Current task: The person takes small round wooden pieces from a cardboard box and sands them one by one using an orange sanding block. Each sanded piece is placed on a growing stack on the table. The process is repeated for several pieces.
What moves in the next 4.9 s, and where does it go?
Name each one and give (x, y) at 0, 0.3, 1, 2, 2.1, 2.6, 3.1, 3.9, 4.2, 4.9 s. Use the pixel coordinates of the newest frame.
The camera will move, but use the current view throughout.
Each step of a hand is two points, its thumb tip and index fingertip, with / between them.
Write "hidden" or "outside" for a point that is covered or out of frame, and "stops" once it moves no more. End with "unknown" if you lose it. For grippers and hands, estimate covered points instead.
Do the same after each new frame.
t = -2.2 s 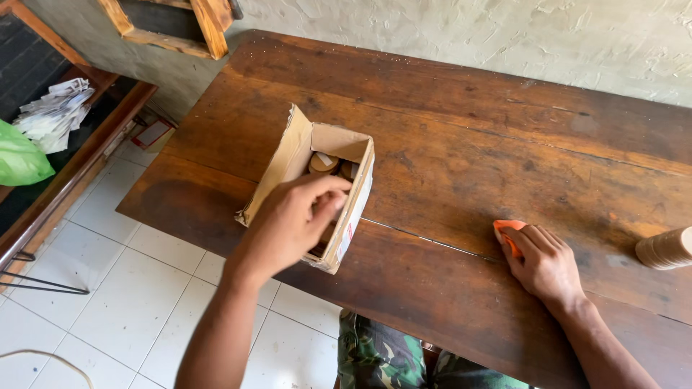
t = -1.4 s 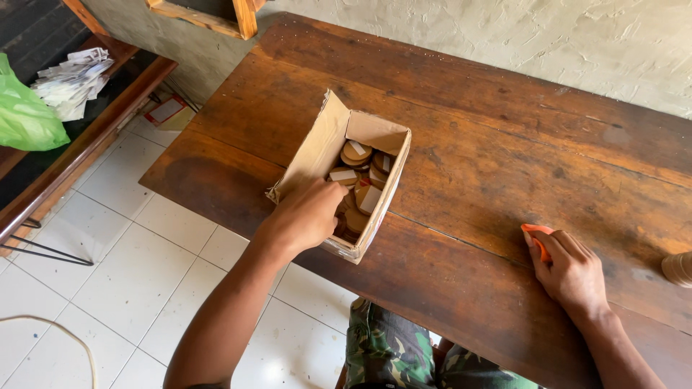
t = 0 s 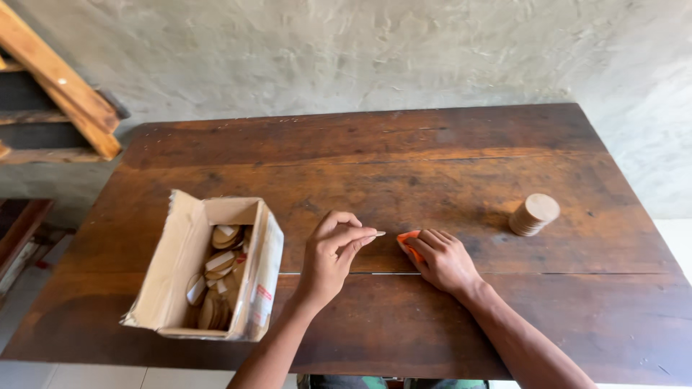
small round wooden disc: (374, 233) (395, 233) (383, 231) (378, 233) (378, 233) (383, 232) (386, 228) stops
orange sanding block: (410, 242) (415, 235) (417, 235) (417, 235) (417, 235) (415, 234) (415, 230) (399, 238) (397, 241) (394, 243)
left hand: (369, 235)/(377, 229) (390, 242)/(403, 237) (380, 238)/(376, 217) (385, 243)/(377, 219) (385, 243)/(376, 217) (381, 237)/(380, 229) (382, 230)/(382, 228) (381, 232)/(374, 213) (382, 234)/(384, 223) (379, 233)/(376, 218)
right hand: (404, 247)/(406, 244) (412, 239)/(411, 234) (414, 236)/(412, 231) (415, 236)/(413, 232) (414, 236)/(413, 232) (415, 238)/(412, 232) (419, 235)/(408, 222) (405, 245)/(392, 230) (402, 249)/(389, 235) (399, 251)/(385, 240)

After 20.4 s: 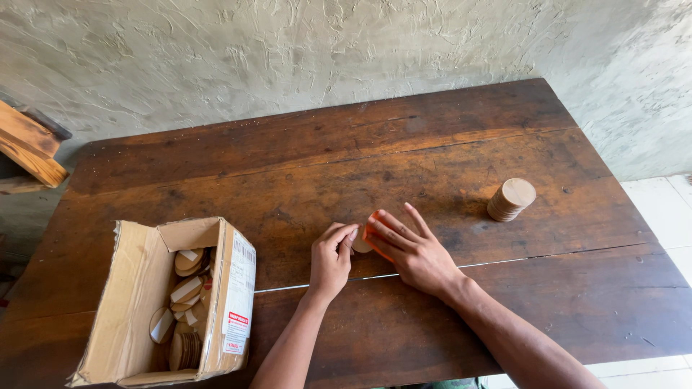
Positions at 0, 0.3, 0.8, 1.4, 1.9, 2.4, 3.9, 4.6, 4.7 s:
orange sanding block: (376, 234) (375, 236) (369, 243) (369, 242) (368, 246) (377, 234) (376, 236) (371, 243) (373, 240)
right hand: (390, 251)/(367, 238) (391, 252)/(366, 241) (387, 257)/(362, 248) (386, 258)/(363, 248) (385, 262)/(362, 253) (391, 252)/(368, 239) (393, 254)/(369, 242) stops

